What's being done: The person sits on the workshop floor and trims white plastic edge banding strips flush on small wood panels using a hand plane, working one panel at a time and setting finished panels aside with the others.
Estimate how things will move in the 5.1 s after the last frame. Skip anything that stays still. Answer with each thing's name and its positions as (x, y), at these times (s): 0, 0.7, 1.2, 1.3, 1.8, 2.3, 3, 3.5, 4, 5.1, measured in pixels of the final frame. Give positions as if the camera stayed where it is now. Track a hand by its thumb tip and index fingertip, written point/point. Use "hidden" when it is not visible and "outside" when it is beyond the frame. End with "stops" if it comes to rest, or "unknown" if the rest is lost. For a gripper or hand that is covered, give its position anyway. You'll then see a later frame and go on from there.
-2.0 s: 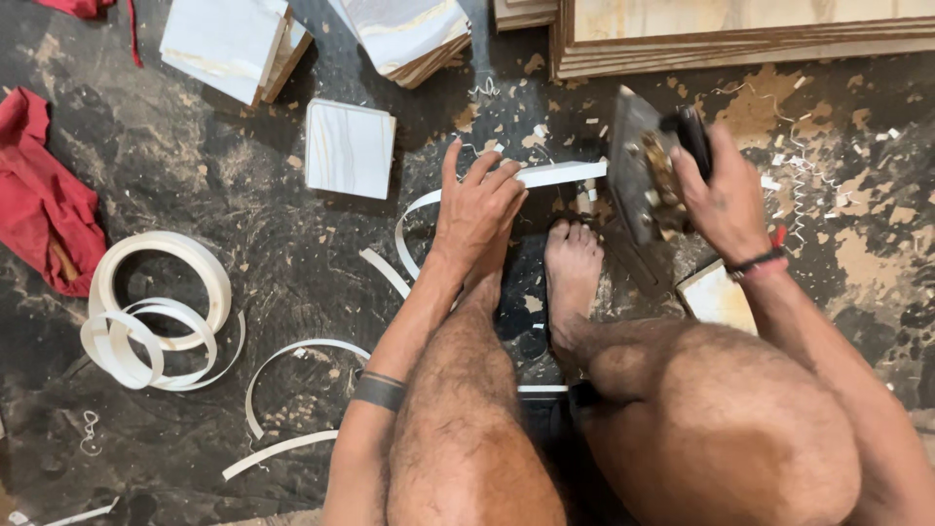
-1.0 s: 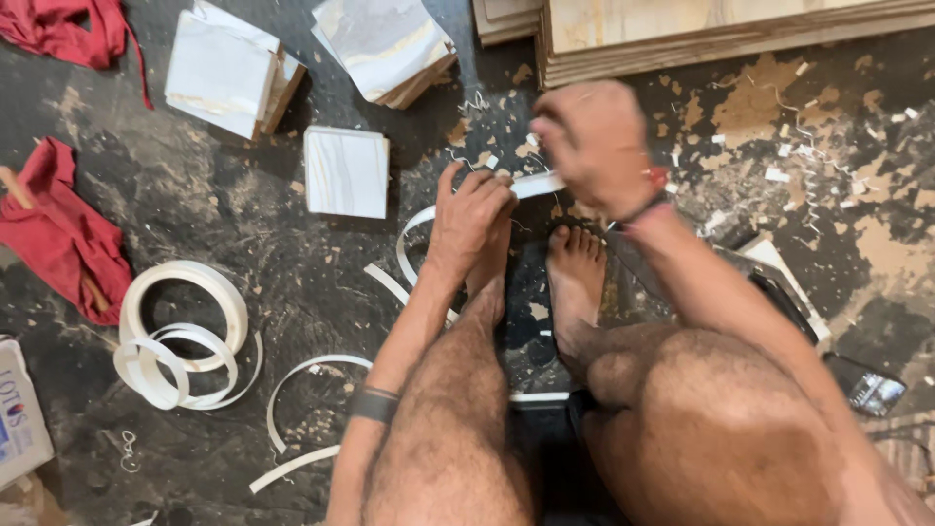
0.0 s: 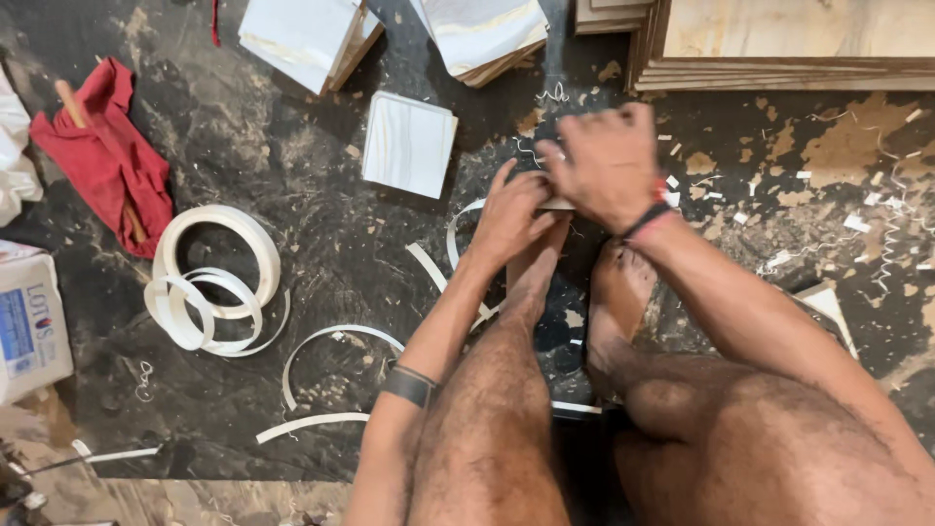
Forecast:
black clothes iron: (820, 347) (820, 347) (820, 347) (820, 347) (820, 347) (820, 347) (820, 347) (820, 347) (793, 326) (707, 215)
small square marble-patterned wood panel: (558, 205) (593, 193) (610, 190) (608, 189) (610, 189) (599, 192) (632, 188) (603, 190) stops
white edge banding strip: (457, 218) (470, 206) (470, 203) (470, 201) (470, 205) (485, 206) (509, 206) (485, 201) (485, 207) (481, 214)
left hand: (558, 218)/(557, 199) (565, 213)/(582, 188) (571, 207)/(579, 184) (572, 206)/(579, 182) (571, 203)/(574, 186) (583, 198)/(591, 179) (608, 206)/(615, 181) (577, 200)/(579, 181) (587, 207)/(593, 186) (591, 206)/(594, 188)
right hand: (542, 149)/(569, 141) (625, 132)/(638, 147) (728, 163)/(708, 162) (696, 208)/(698, 184) (632, 240)/(677, 187) (620, 218)/(632, 177) (659, 202)/(652, 177) (647, 214)/(661, 174) (805, 338)/(820, 324) (766, 175)/(750, 173)

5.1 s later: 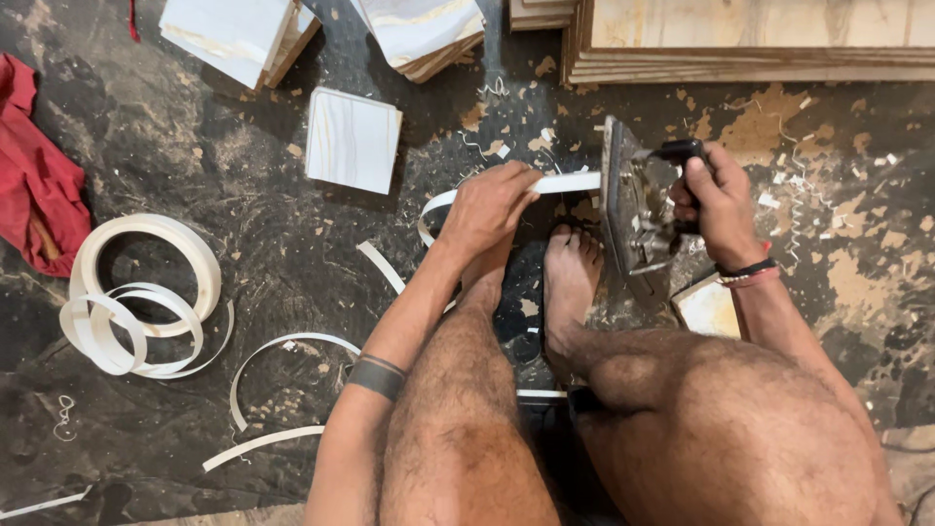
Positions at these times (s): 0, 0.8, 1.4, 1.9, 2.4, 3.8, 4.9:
black clothes iron: (643, 197) (594, 196) (563, 192) (549, 194) (581, 169) (581, 178) (720, 258)
small square marble-patterned wood panel: (552, 184) (539, 186) (522, 186) (515, 186) hidden (526, 184) (562, 186)
white edge banding strip: (431, 207) (430, 208) (424, 213) (432, 214) hidden (397, 184) (397, 184)
left hand: (537, 196)/(539, 179) (532, 197)/(535, 177) (517, 184)/(509, 181) (520, 183)/(510, 180) (469, 191)/(465, 182) (507, 193)/(515, 174) (534, 204)/(534, 178)
right hand: (691, 159)/(677, 159) (597, 167)/(619, 156) (567, 163)/(600, 152) (558, 164)/(587, 152) (501, 193)/(521, 162) (593, 155)/(614, 144) (726, 261)/(733, 244)

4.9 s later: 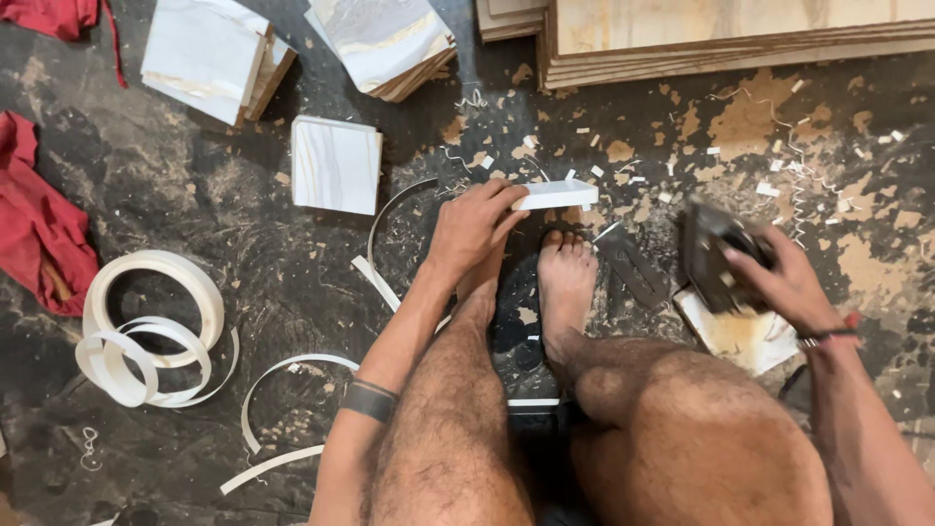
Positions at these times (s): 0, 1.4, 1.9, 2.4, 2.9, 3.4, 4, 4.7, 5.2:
black clothes iron: (723, 257) (746, 298) stops
small square marble-patterned wood panel: (552, 196) (547, 202) (564, 197) (539, 201) (554, 201) (577, 228) (486, 225) (341, 179) (335, 164)
left hand: (526, 216)/(524, 190) (524, 217)/(521, 195) (569, 203)/(592, 162) (507, 211)/(511, 191) (501, 216)/(506, 185) (532, 261)/(553, 242) (455, 240)/(444, 215) (335, 213)/(348, 217) (365, 232)/(351, 227)
right hand: (732, 258)/(739, 239) (538, 129)/(534, 94) (588, 165)/(583, 145) (568, 166)/(575, 133) (457, 160)/(476, 117) (578, 243)/(601, 213) (549, 245)/(539, 215) (537, 267)/(524, 262) (527, 234)/(521, 227)

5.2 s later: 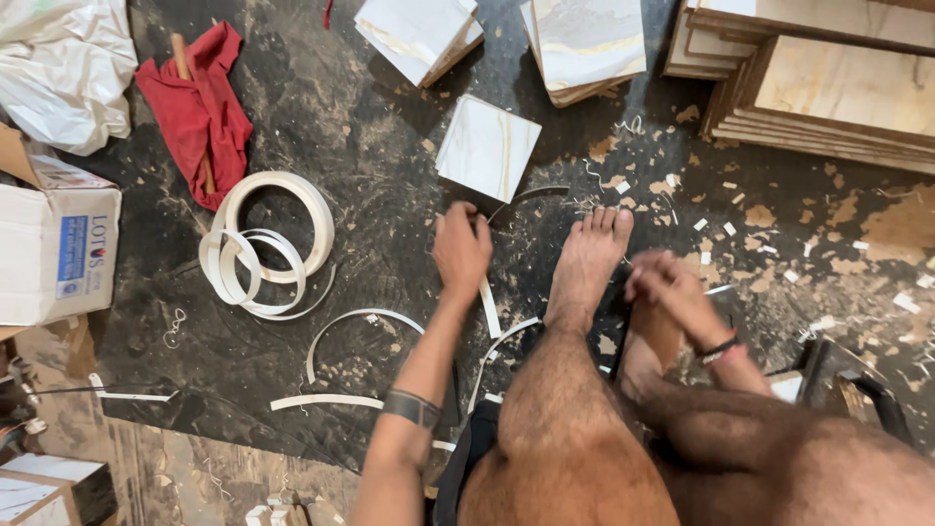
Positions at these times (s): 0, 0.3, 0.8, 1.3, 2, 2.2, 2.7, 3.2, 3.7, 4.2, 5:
black clothes iron: (855, 387) (855, 387) (855, 387) (855, 387) (855, 387) (855, 387) (855, 387) (855, 387) (843, 395) (835, 383) (770, 253)
small square marble-patterned wood panel: (587, 39) (587, 39) (643, 94) (696, 215) (676, 219) (674, 213) (671, 220) (686, 221) (687, 218) (685, 219) (669, 222)
white edge banding strip: (523, 197) (545, 217) (571, 173) (690, 232) (668, 215) (671, 220) (671, 218) (695, 221) (676, 218) (674, 217) (644, 218)
left hand: (481, 218)/(469, 210) (512, 245)/(506, 232) (500, 192)/(515, 181) (669, 242)/(684, 216) (634, 220)/(643, 203) (637, 229)/(644, 208) (629, 223)/(639, 200) (662, 230)/(664, 220) (669, 226)/(671, 210) (672, 225)/(672, 209) (669, 232)/(678, 215)
right hand: (637, 269)/(630, 261) (625, 127)/(646, 71) (672, 149)/(680, 132) (721, 238)/(756, 210) (706, 246)/(719, 226) (709, 239)/(721, 218) (707, 235)/(714, 214) (714, 237)/(728, 213) (880, 404)/(876, 409) (872, 391)/(866, 407) (806, 189)/(801, 207)

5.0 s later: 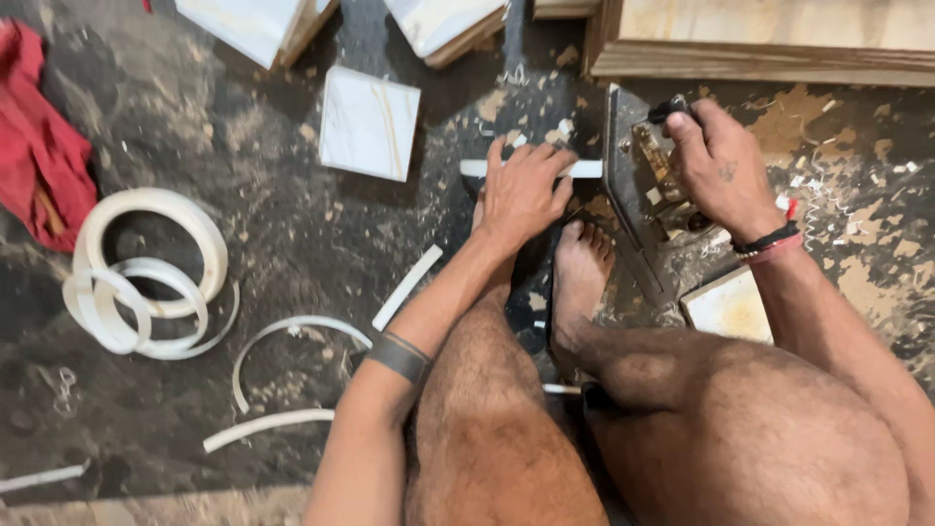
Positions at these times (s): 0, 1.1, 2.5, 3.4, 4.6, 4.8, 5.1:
black clothes iron: (650, 183) (566, 154) (583, 120) (650, 176) (756, 315) stops
small square marble-patterned wood panel: (562, 169) (517, 167) hidden (555, 167) (548, 168) (540, 170) (529, 166)
white edge banding strip: (533, 169) (513, 167) hidden (537, 167) (545, 168) (540, 170) (525, 166)
left hand: (565, 180)/(570, 160) (511, 178)/(511, 158) (476, 175)/(479, 158) (520, 178)/(524, 155) (522, 177)/(530, 162) (519, 182)/(529, 168) (521, 189)/(515, 154)
right hand: (675, 114)/(675, 132) (576, 104)/(592, 116) (502, 106)/(512, 118) (667, 135)/(672, 146) (547, 108)/(562, 102) (533, 116)/(557, 144) (524, 113)/(548, 123)

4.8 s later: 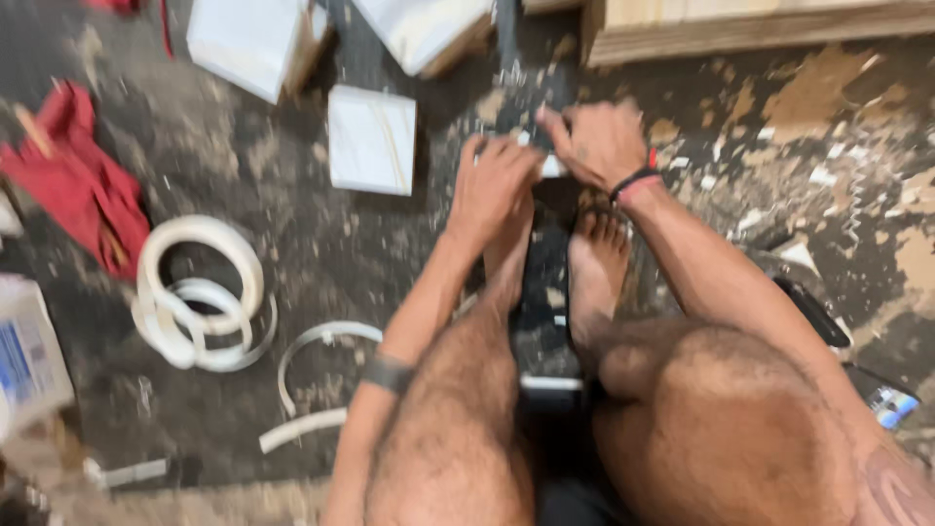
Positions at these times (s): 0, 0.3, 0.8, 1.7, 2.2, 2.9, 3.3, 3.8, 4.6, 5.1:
black clothes iron: (808, 304) (808, 304) (808, 304) (808, 304) (808, 304) (808, 304) (808, 304) (782, 288) (687, 214) (654, 174)
small square marble-patterned wood panel: (551, 167) (539, 164) (542, 169) (567, 162) (563, 157) (584, 162) (579, 159) (577, 142) (578, 160) (579, 159)
white edge banding strip: (551, 167) (534, 164) (534, 169) (559, 165) (559, 158) (584, 162) (579, 159) (577, 142) (578, 160) (579, 159)
left hand: (529, 181)/(538, 167) (533, 188)/(524, 152) (531, 184)/(531, 163) (532, 173)/(535, 156) (532, 171)/(536, 158) (583, 183)/(594, 150) (563, 171)/(566, 147) (560, 158)/(562, 136) (566, 170)/(570, 153) (569, 171)/(572, 154)
right hand: (538, 112)/(568, 137) (527, 112)/(556, 117) (538, 125)/(569, 124) (621, 193)/(632, 156) (588, 221)/(627, 154) (603, 174)/(594, 144) (598, 179)/(596, 137) (774, 275)/(786, 257) (758, 158)/(724, 164) (730, 104)/(692, 131)

